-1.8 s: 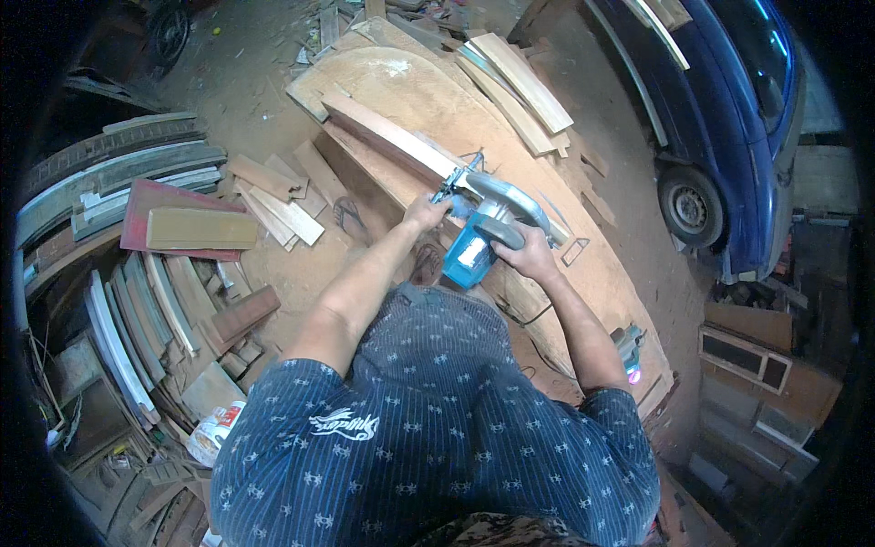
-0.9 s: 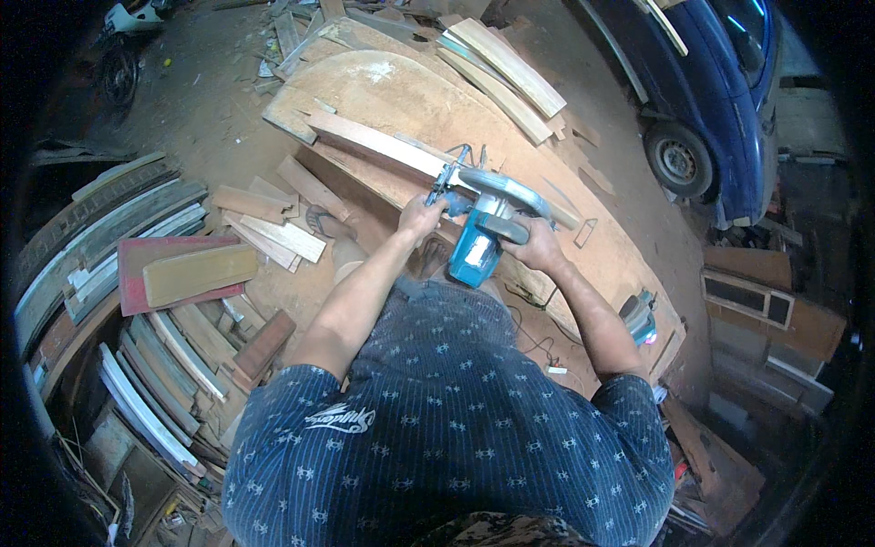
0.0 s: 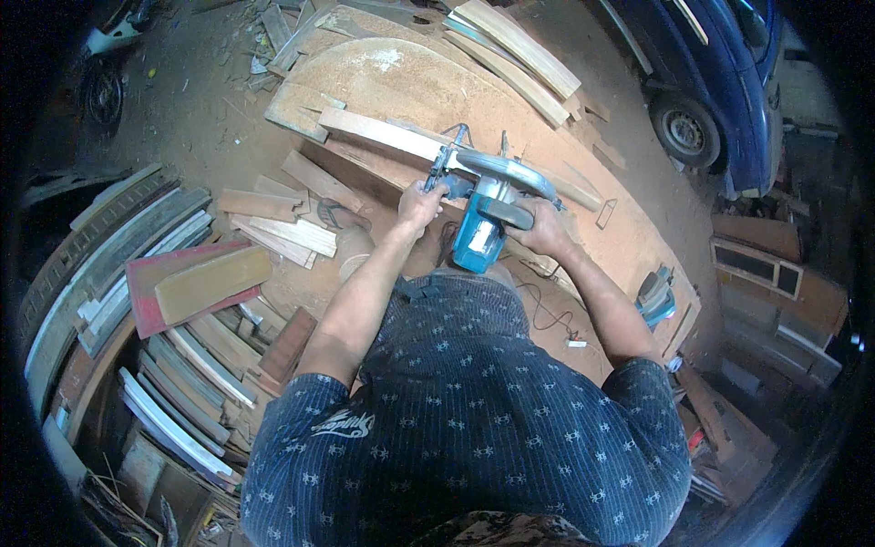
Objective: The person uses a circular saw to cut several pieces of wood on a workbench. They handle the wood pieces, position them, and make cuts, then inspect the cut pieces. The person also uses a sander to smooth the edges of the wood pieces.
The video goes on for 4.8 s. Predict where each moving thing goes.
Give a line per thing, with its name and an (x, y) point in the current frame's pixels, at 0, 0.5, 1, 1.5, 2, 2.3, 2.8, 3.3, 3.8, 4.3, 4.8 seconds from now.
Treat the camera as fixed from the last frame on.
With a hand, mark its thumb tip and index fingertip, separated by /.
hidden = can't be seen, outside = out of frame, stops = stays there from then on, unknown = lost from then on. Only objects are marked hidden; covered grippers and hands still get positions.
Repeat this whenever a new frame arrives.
blue circular saw: (492, 200) (472, 196) (457, 194) (437, 189) (421, 187) (412, 185) (394, 177) (378, 173) (362, 166) (347, 162) (325, 155)
left hand: (446, 187)/(438, 194) (427, 183)/(420, 190) (414, 181)/(406, 187) (396, 176)/(388, 183) (373, 172)/(369, 178) (366, 170)/(362, 176) (357, 167)/(351, 174) (338, 161)/(334, 169) (322, 156)/(321, 164) (311, 153)/(309, 162) (292, 150)/(293, 157)
right hand: (508, 230)/(510, 213) (487, 227)/(490, 214) (472, 224)/(475, 210) (451, 218)/(454, 204) (426, 218)/(431, 205) (415, 215)/(418, 201) (400, 209)/(405, 193) (378, 203)/(384, 187) (357, 197)/(365, 183) (339, 192)/(350, 179) (314, 183)/(324, 170)

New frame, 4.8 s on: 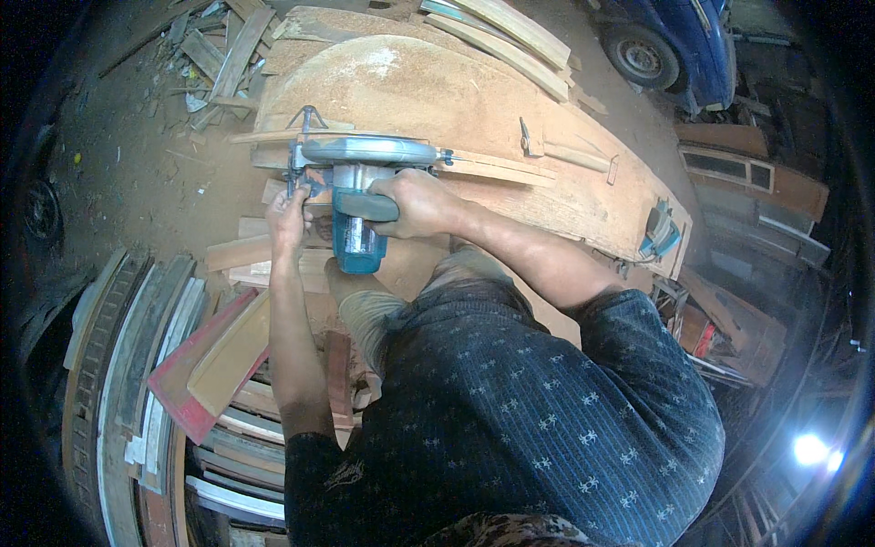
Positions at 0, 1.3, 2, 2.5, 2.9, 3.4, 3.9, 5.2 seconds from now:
blue circular saw: (360, 186) (513, 214) (527, 140) (488, 145) (491, 146) (486, 147) (485, 146) (468, 143)
left hand: (305, 188)/(305, 194) (429, 266)/(425, 256) (564, 172)/(554, 152) (530, 190)/(526, 177) (530, 189)/(527, 180) (528, 191)/(525, 177) (532, 184)/(524, 181) (526, 173)/(518, 166)
right hand: (378, 225)/(382, 207) (588, 293)/(581, 277) (509, 186)/(498, 173) (537, 155)/(538, 163) (533, 157)/(532, 153) (525, 148)/(522, 145) (518, 148)/(521, 150) (541, 151)/(539, 145)

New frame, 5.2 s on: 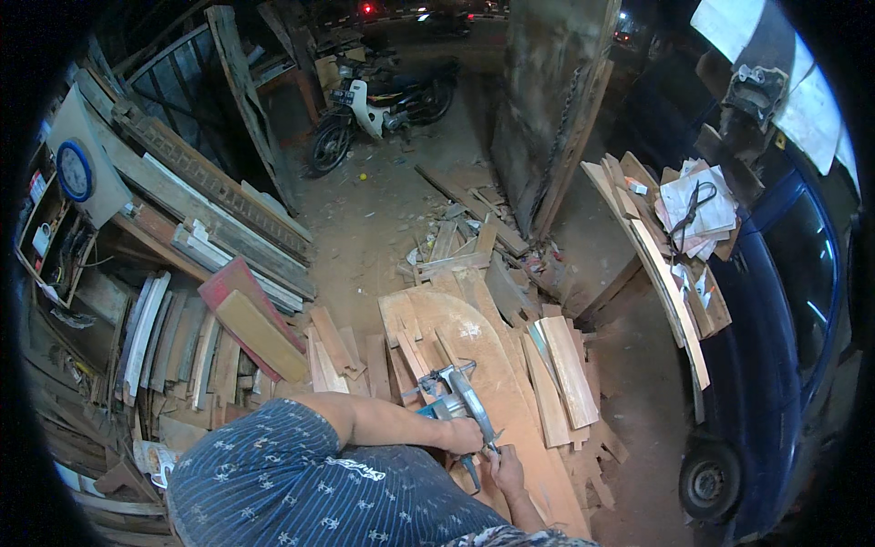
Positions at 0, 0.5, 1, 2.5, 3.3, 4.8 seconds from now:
blue circular saw: (454, 402) (461, 401) (458, 404) (487, 373) (515, 522) (472, 492)
left hand: (464, 450)/(465, 443) (464, 450)/(464, 445) (462, 451)/(464, 446) (479, 312)/(463, 310) (492, 474)/(486, 483) (459, 464)/(449, 468)
right hand: (491, 452)/(497, 453) (500, 446)/(489, 456) (505, 445)/(489, 452) (502, 407)/(499, 397) (513, 545)/(518, 532) (465, 513)/(478, 507)

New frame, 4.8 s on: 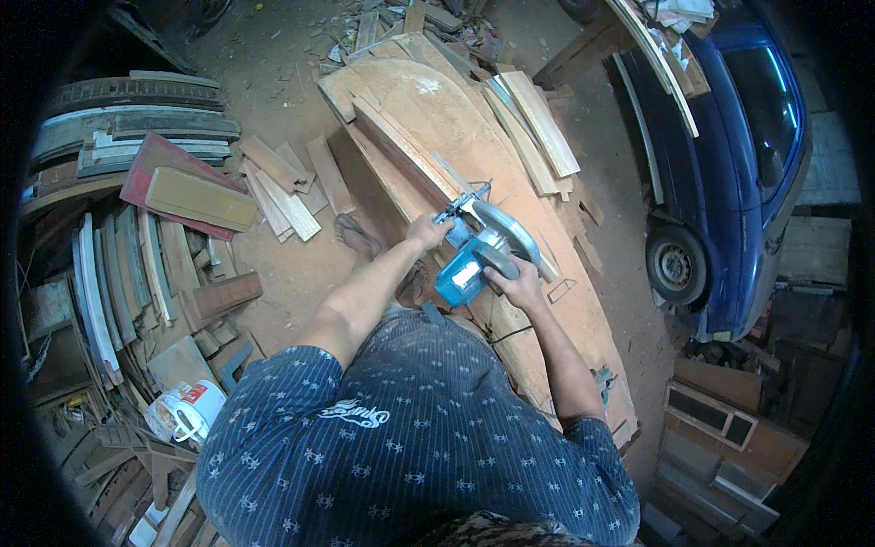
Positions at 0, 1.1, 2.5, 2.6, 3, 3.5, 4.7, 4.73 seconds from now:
blue circular saw: (481, 249) (438, 200) (347, 116) (346, 115) (336, 105) (402, 139) (585, 328) (585, 328)
reddish wooden board: (407, 161) (407, 161) (407, 161) (407, 161) (407, 161) (407, 161) (444, 168) (443, 167)
left hand: (455, 223)/(444, 233) (415, 179)/(407, 186) (334, 109)/(330, 119) (332, 109)/(329, 119) (323, 102)/(320, 113) (374, 113)/(372, 124) (451, 161)/(469, 134) (450, 160)/(467, 132)
right hand: (487, 271)/(495, 264) (443, 218)/(453, 206) (333, 129)/(353, 121) (331, 130)/(350, 124) (319, 119)/(338, 117) (388, 150)/(414, 141) (498, 282)/(520, 250) (493, 271)/(516, 239)

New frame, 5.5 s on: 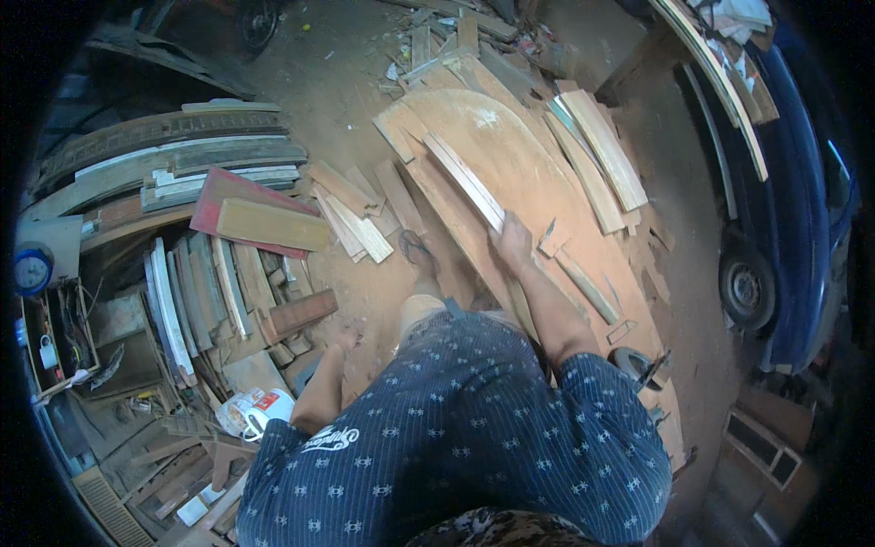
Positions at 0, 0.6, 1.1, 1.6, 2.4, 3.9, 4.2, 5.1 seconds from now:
blue circular saw: (637, 372) (637, 372) (635, 375) (645, 396) (549, 321) (486, 246) (459, 209) (390, 132)
left hand: (365, 317)/(359, 320) (369, 300)/(360, 299) (376, 300)/(369, 299) (485, 270)/(481, 258) (522, 288)/(513, 286) (477, 226)/(468, 230) (459, 203)/(450, 208) (408, 147)/(405, 152)
right hand: (494, 231)/(507, 220) (576, 357)/(581, 355) (593, 375)/(597, 371) (642, 402)/(648, 394) (549, 355)/(558, 341) (504, 286)/(511, 271) (483, 257)/(490, 244) (416, 186)/(426, 173)

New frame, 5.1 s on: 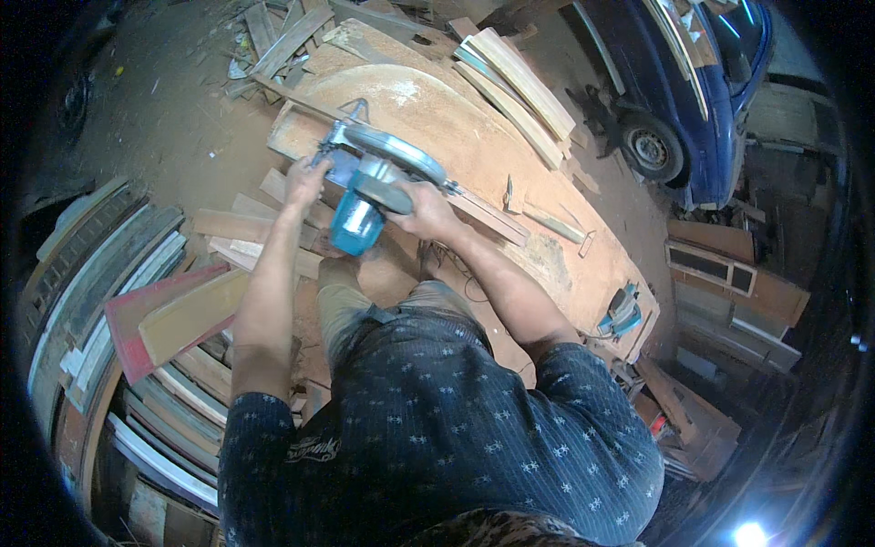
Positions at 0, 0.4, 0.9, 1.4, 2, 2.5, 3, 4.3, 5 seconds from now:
blue circular saw: (375, 181) (320, 169) (597, 253) (637, 283) (654, 295) (654, 295) hidden hidden hidden
reddish wooden board: (476, 216) (476, 216) (476, 216) (490, 230) (547, 306) (551, 306) (553, 403) (622, 376) (713, 393)
second reddish wooden board: hidden hidden hidden hidden (510, 245) (521, 228) (493, 232) (527, 272) (527, 272)
left hand: (333, 160)/(328, 165) (280, 145)/(280, 154) (429, 198)/(412, 203) (467, 202)/(455, 206) (471, 246)/(456, 241) (459, 267)/(446, 257) (445, 326)/(407, 301) (459, 300)/(447, 266) (641, 317)/(617, 298)
right hand: (388, 213)/(389, 192) (336, 194)/(334, 170) (616, 267)/(611, 250) (611, 266)/(611, 262) (539, 232)/(526, 220) (524, 227)/(501, 225) (503, 233)/(496, 214) (502, 266)/(466, 257) (538, 258)/(522, 231)

